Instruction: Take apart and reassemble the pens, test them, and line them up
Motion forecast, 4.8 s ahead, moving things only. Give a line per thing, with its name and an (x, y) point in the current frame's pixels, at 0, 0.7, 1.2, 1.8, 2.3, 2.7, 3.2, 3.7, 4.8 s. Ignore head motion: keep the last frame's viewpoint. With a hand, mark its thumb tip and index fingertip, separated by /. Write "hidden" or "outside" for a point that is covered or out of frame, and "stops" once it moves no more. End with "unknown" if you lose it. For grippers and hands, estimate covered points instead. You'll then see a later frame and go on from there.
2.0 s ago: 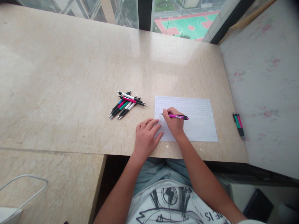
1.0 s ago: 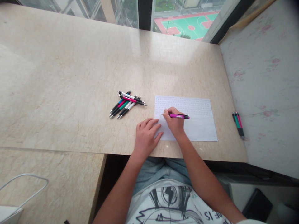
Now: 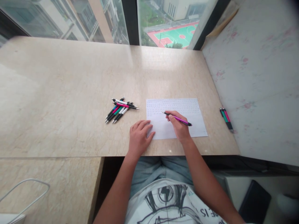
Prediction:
purple pen: (178, 119) (195, 123) (193, 124) (204, 120) (227, 118) (227, 116) (231, 120) stops
white pen (barrel with black clip): (122, 112) (122, 112) (122, 112) (122, 112) (122, 112) (122, 112) (122, 112) (122, 112) (129, 117)
white pen: (122, 102) (122, 102) (122, 102) (122, 102) (122, 102) (122, 102) (122, 102) (122, 102) (131, 100)
left hand: (153, 132)/(153, 127) (159, 132)/(162, 128) (164, 134)/(166, 130) (164, 133)/(166, 130) (164, 132)/(166, 129) (164, 133)/(165, 129) (162, 133)/(165, 130) (136, 117)/(136, 113) (128, 118)/(129, 118)
right hand: (170, 115)/(166, 113) (186, 124)/(196, 112) (183, 125)/(187, 115) (196, 122)/(195, 119) (227, 123)/(225, 120) (225, 122)/(225, 118) (200, 122)/(197, 119) (176, 127)/(173, 125) (178, 126)/(174, 125)

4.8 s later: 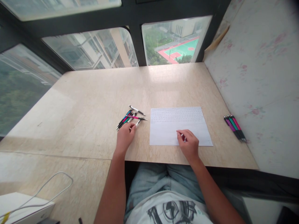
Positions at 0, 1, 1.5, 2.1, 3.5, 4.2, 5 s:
white pen (barrel with black clip): (135, 125) (164, 126) (154, 131) (155, 137) (154, 136) (154, 136) (151, 134)
silver cone pen tip: hidden (163, 146) hidden hidden hidden (173, 136) (177, 133)
left hand: (134, 126)/(136, 126) (164, 134)/(165, 129) (162, 135)/(161, 132) (163, 139)/(163, 136) (163, 137)/(162, 136) (163, 137)/(161, 135) (158, 135)/(157, 133)
right hand: (180, 134)/(176, 132) (173, 134)/(170, 132) (173, 134)/(170, 142) (174, 137)/(173, 144) (173, 139)/(171, 141) (174, 138)/(172, 138) (178, 134)/(177, 133)

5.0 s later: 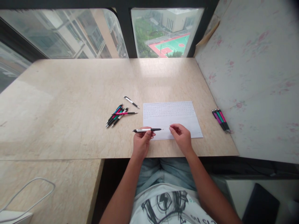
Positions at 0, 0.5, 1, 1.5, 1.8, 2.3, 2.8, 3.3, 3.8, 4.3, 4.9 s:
silver cone pen tip: (170, 128) (164, 121) (159, 118) stops
black rubber pen grip: (156, 129) (156, 130) (157, 130) (157, 131) (165, 129) (166, 118) (159, 122) stops
right hand: (170, 128)/(170, 128) (166, 123)/(163, 122) (161, 121)/(157, 116) (161, 130)/(160, 134) (169, 131)/(168, 129) (168, 120)/(166, 119) (167, 124)/(162, 128) (162, 129)/(164, 137) (161, 131)/(161, 140) (160, 134)/(161, 140) (161, 133)/(161, 137)

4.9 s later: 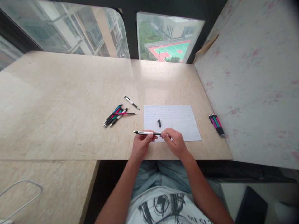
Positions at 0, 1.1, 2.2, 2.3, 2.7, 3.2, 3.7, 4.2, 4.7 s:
black plastic pen tube: (158, 134) (158, 133) (156, 132) (156, 132) (156, 133) (157, 132) (172, 129) (164, 121) (161, 123)
left hand: (153, 135)/(153, 133) (153, 135)/(152, 132) (152, 135)/(151, 131) (151, 134)/(150, 131) (151, 134)/(151, 132) (149, 133)/(149, 131) (147, 132)/(147, 130) (148, 132)/(148, 130) (152, 133)/(151, 130)
right hand: (161, 135)/(161, 139) (161, 135)/(160, 130) (160, 132)/(158, 133) (160, 133)/(158, 133) (159, 133)/(158, 135) (163, 133)/(159, 137) (176, 131)/(174, 129) (165, 124)/(164, 122) (162, 133)/(159, 132)

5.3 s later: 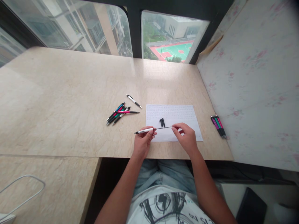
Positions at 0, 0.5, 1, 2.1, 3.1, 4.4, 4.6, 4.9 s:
white pen (barrel with black clip): (145, 131) (145, 131) (147, 131) (154, 130) (149, 130) (173, 125) (176, 123) (174, 122)
pen ink refill: (161, 128) (161, 129) (164, 131) (169, 124) stops
small pen spring: (171, 127) (166, 121) (166, 123) hidden hidden hidden hidden hidden
left hand: (154, 131)/(152, 128) (154, 131)/(152, 128) (156, 132)/(155, 129) (162, 132)/(161, 130) (157, 131)/(156, 129) (164, 136)/(163, 136) stops
right hand: (174, 128)/(172, 129) (168, 122)/(166, 123) (170, 132)/(165, 133) (165, 127)/(161, 129) (173, 122)/(171, 122) (173, 129)/(173, 127) (177, 126)/(176, 125) (176, 124)/(174, 124)

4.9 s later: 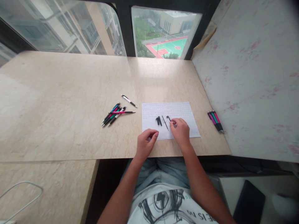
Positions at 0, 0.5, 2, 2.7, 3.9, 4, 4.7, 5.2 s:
white pen (barrel with black clip): (170, 120) (171, 120) (170, 121) (154, 127) (148, 128) (146, 127) (146, 128) (148, 129)
small white pen clicker piece: hidden hidden hidden hidden (166, 120) (166, 120) (155, 131) hidden
left hand: (158, 134)/(158, 134) (157, 134)/(158, 134) (157, 134)/(159, 134) (157, 134)/(158, 132) (153, 131)/(153, 135) (151, 131)/(153, 134) (149, 130)/(151, 130) (151, 131)/(153, 130)
right hand: (172, 122)/(170, 122) (175, 122)/(173, 122) (175, 129)/(172, 129) (161, 132)/(160, 133) (168, 121)/(165, 121) (168, 121)/(165, 121) (157, 133)/(154, 132) (157, 133)/(154, 133)

